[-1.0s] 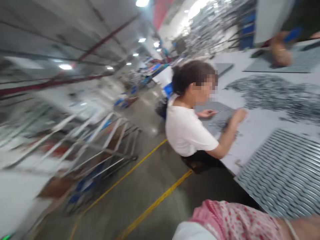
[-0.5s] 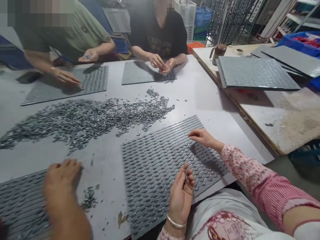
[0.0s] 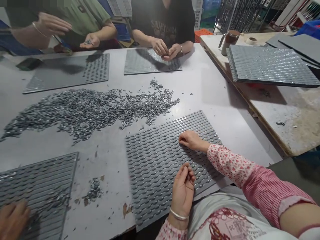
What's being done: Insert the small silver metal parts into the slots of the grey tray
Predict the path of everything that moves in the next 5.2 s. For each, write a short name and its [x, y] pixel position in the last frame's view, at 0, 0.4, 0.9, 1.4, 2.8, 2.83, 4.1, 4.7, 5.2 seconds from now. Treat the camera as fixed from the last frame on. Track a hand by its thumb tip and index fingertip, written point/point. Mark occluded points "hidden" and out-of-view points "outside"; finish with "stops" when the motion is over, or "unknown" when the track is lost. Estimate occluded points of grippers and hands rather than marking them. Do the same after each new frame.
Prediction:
handful of small silver metal parts: [189, 175] [187, 173] [187, 168] [188, 173] [189, 173] [189, 173] [190, 171] [191, 170] [191, 168]
right hand: [180, 142]/[180, 143] [181, 141]/[181, 143] [187, 148]/[187, 149] [186, 138]/[187, 139] [189, 137]/[190, 138] [189, 137]/[190, 138] [191, 163]/[191, 160] [200, 132]/[201, 133] [195, 157]/[194, 154]

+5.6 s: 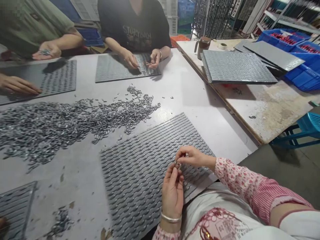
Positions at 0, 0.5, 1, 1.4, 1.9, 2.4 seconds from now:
right hand: [178, 157]/[177, 158] [187, 132]/[187, 133] stops

